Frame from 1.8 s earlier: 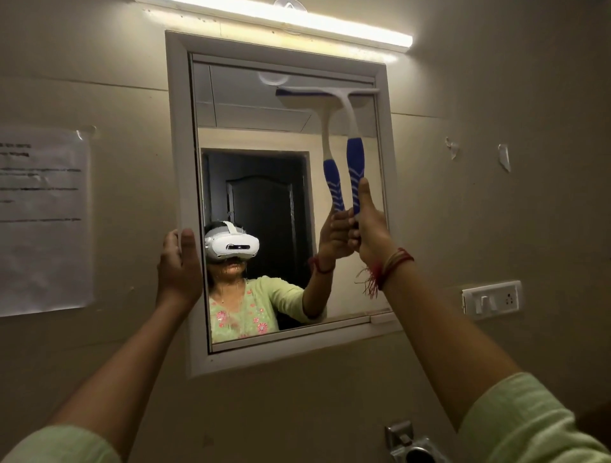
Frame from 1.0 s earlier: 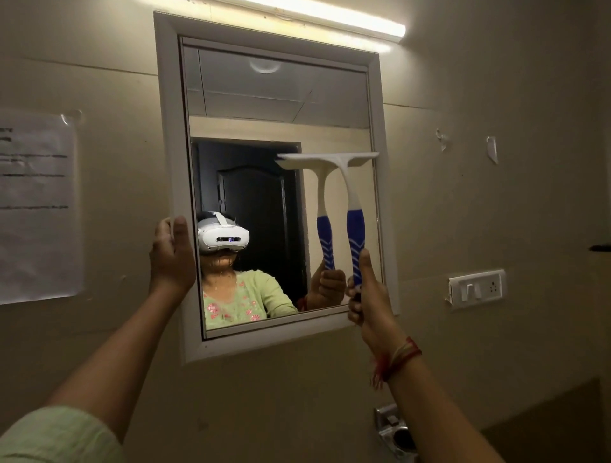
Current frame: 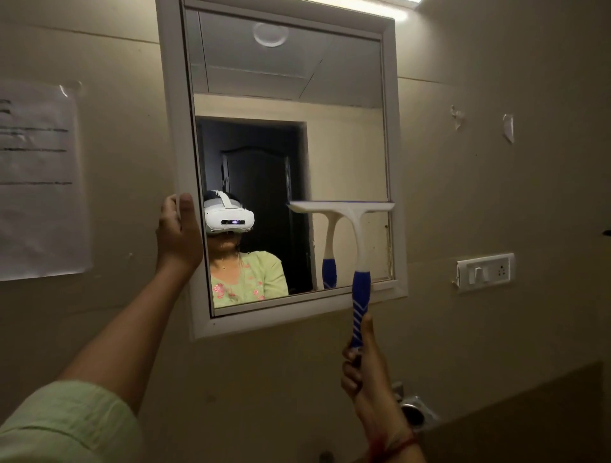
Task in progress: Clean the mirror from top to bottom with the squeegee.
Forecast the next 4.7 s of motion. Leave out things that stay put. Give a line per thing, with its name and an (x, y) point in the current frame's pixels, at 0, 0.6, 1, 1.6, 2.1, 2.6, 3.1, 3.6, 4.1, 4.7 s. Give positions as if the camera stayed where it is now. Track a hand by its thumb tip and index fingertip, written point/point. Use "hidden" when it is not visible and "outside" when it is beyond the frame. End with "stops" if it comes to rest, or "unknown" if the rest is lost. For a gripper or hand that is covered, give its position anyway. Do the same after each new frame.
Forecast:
blue and white squeegee: (362, 270) (365, 288) (361, 264) (360, 290) (357, 300) (361, 307) (361, 325) (365, 336) (361, 342) (360, 334)
right hand: (365, 318)/(346, 344) (371, 335)/(351, 358) (366, 315)/(348, 338) (367, 338)/(350, 359) (363, 345)/(345, 368) (370, 355)/(352, 380) (367, 372)/(348, 399) (371, 378)/(356, 410) (368, 385)/(350, 417) (370, 381)/(354, 413)

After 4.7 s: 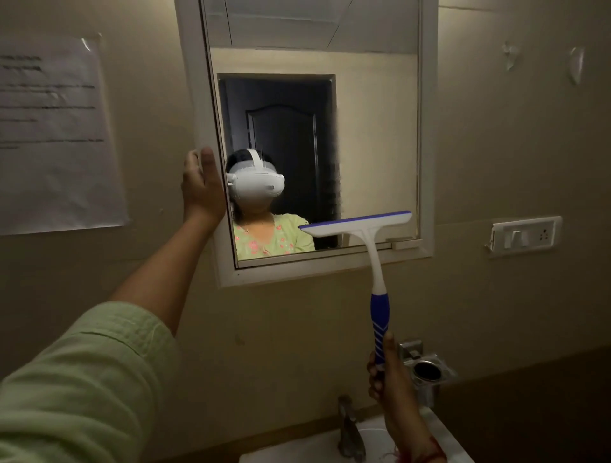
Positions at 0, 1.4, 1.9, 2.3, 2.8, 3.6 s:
blue and white squeegee: (379, 291) (348, 273) (362, 238) (375, 245) (387, 266) (325, 262)
left hand: (204, 149)/(211, 161) (205, 149)/(207, 155) (203, 149)/(210, 152) (203, 148)/(206, 153) (213, 248)/(209, 246) (187, 312)/(183, 306)
right hand: (386, 334)/(369, 362) (370, 327)/(354, 349) (389, 301)/(359, 313) (405, 317)/(375, 322) (405, 352)/(375, 350) (351, 374)/(325, 339)

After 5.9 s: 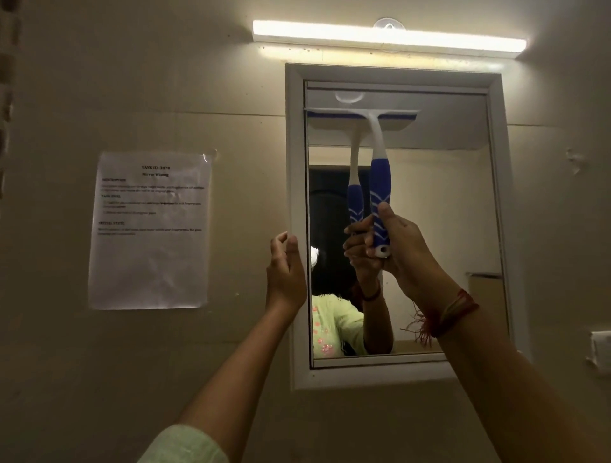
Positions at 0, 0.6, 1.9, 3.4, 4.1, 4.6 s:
blue and white squeegee: (379, 159) (382, 208) (384, 334) (392, 459) (472, 300) (440, 152)
right hand: (383, 201)/(352, 224) (384, 254)/(360, 275) (384, 393)/(363, 419) outside (467, 363)/(434, 379) (450, 194)/(425, 216)

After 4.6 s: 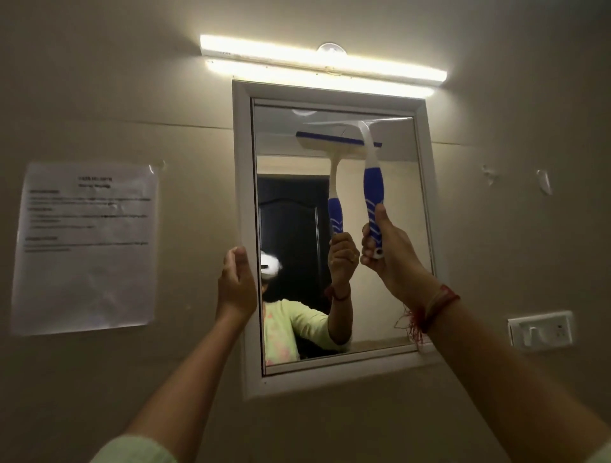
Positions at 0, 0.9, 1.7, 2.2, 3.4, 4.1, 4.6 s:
blue and white squeegee: (371, 168) (372, 155) (384, 209) (388, 253) (397, 383) (402, 425) (405, 433)
left hand: (238, 248)/(247, 249) (238, 248)/(249, 251) (236, 247)/(243, 248) (238, 248)/(242, 251) (239, 249)/(240, 248) (236, 249)/(232, 243) (237, 248)/(232, 243)
right hand: (381, 205)/(362, 225) (383, 188)/(364, 211) (396, 242)/(380, 268) (397, 283)/(387, 322) (405, 432)/outside outside outside

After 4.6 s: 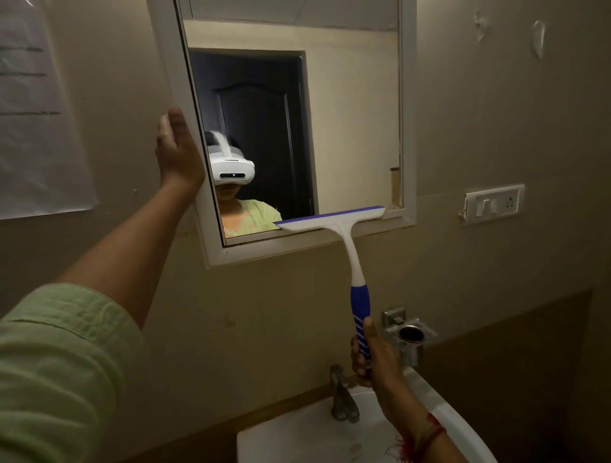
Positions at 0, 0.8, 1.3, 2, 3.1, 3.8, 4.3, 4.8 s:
blue and white squeegee: (358, 284) (395, 58) outside outside (379, 60) (380, 131) (382, 175) (382, 219)
left hand: (171, 112)/(168, 109) (172, 109)/(190, 125) (170, 109)/(187, 121) (171, 110)/(184, 117) (170, 110)/(186, 120) (169, 109)/(187, 121) (172, 111)/(183, 116) (172, 112)/(182, 118)
right hand: (364, 319)/(353, 351) (406, 108)/(383, 151) (389, 18)/(371, 66) (379, 17)/(366, 65) (390, 103)/(380, 145) (391, 171)/(378, 208) (391, 214)/(376, 247) (389, 254)/(375, 287)

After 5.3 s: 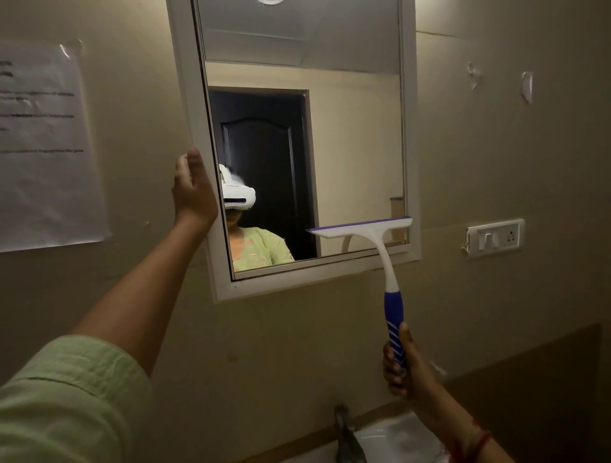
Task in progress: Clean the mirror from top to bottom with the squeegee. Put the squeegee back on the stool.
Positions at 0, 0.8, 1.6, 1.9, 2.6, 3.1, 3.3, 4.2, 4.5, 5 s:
blue and white squeegee: (392, 290) (395, 312) (404, 307) (405, 307) (392, 283) (364, 264) (367, 250) (373, 279) (331, 359) outside
left hand: (190, 152)/(197, 157) (191, 152)/(198, 155) (190, 152)/(198, 155) (191, 152)/(202, 161) (191, 153)/(193, 156) (190, 153)/(191, 156) (191, 153)/(198, 162) (158, 201)/(180, 205) (67, 335)/(109, 332) outside
right hand: (400, 327)/(390, 362) (406, 349)/(395, 387) (423, 343)/(414, 383) (423, 341)/(410, 381) (407, 327)/(391, 362) (381, 303)/(372, 346) (400, 299)/(382, 336) (405, 328)/(396, 373) (382, 398)/(388, 457) outside

